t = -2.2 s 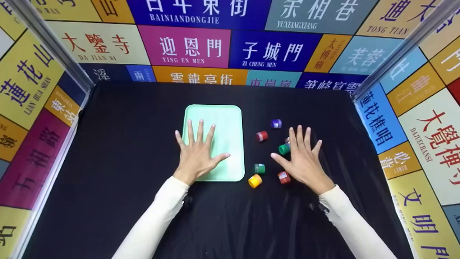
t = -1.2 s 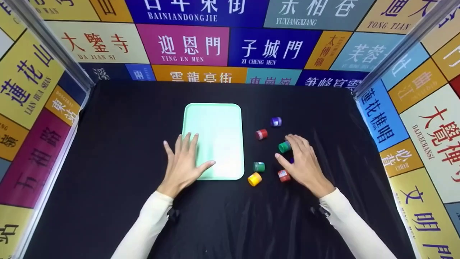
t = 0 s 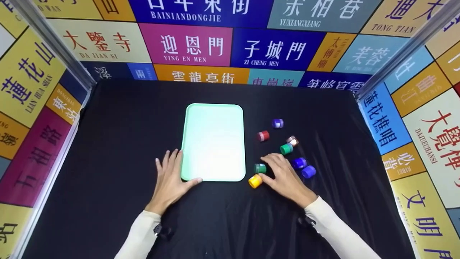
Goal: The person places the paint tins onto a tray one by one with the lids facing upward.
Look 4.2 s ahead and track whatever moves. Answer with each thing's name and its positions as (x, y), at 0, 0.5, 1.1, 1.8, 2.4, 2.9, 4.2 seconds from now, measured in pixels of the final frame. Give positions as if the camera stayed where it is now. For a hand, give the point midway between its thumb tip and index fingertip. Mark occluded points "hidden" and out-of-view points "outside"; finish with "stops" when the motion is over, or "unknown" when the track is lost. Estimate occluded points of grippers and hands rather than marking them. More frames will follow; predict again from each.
dark green paint tin: (260, 168) (260, 169) (261, 166) (251, 156) (235, 157) (224, 153) (207, 137)
right hand: (264, 163) (262, 165) (262, 163) (252, 155) (237, 155) (227, 152) (211, 135)

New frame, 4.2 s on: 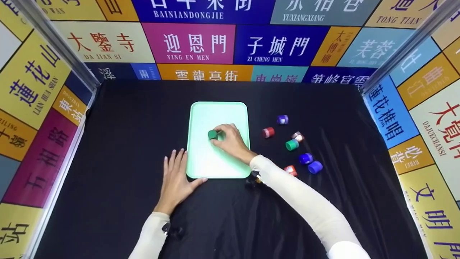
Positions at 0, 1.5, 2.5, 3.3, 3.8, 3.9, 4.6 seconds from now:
yellow paint tin: (258, 180) (258, 180) (258, 180) (259, 175) (259, 176) (260, 174) (253, 162)
right hand: (217, 133) (248, 145) (267, 166) (263, 172) (263, 173) (263, 172) (257, 159)

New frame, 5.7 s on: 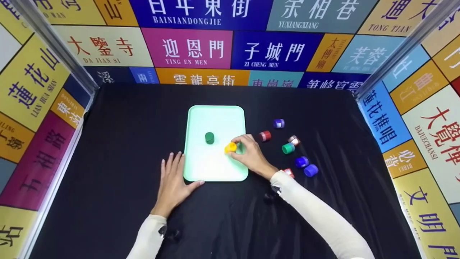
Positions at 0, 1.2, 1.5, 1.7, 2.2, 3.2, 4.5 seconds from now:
yellow paint tin: (231, 148) (220, 132) stops
right hand: (234, 145) (223, 129) (224, 129) (229, 130) (248, 134) (279, 154) (292, 171)

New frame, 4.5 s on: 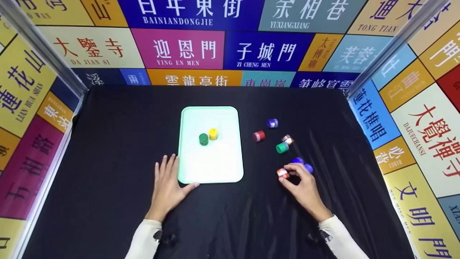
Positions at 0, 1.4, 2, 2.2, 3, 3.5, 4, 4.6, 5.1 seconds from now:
orange paint tin: (282, 173) (280, 174) (275, 169) (271, 166) (250, 159) (237, 154) (222, 150) (213, 151) (210, 151)
right hand: (286, 170) (284, 171) (279, 167) (274, 164) (254, 157) (240, 153) (226, 149) (215, 148) (212, 146)

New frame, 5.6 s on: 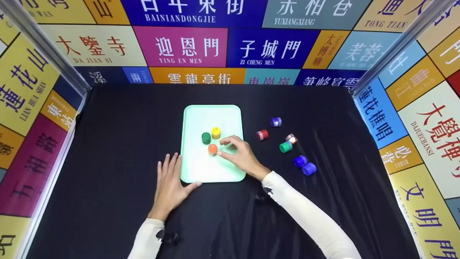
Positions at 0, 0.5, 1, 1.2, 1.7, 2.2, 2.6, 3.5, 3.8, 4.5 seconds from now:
right hand: (223, 146) (238, 150) (256, 150) (264, 149) (281, 146) (296, 147) (301, 152) (304, 158) stops

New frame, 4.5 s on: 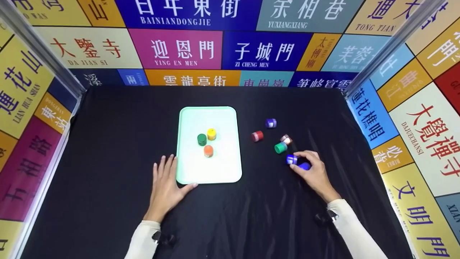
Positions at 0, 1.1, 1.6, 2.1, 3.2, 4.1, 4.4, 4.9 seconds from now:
dark blue paint tin: (292, 160) (275, 157) (260, 157) (243, 159) (209, 162) (206, 163) stops
right hand: (297, 157) (281, 154) (265, 154) (248, 155) (213, 159) (220, 158) (231, 157) (259, 154)

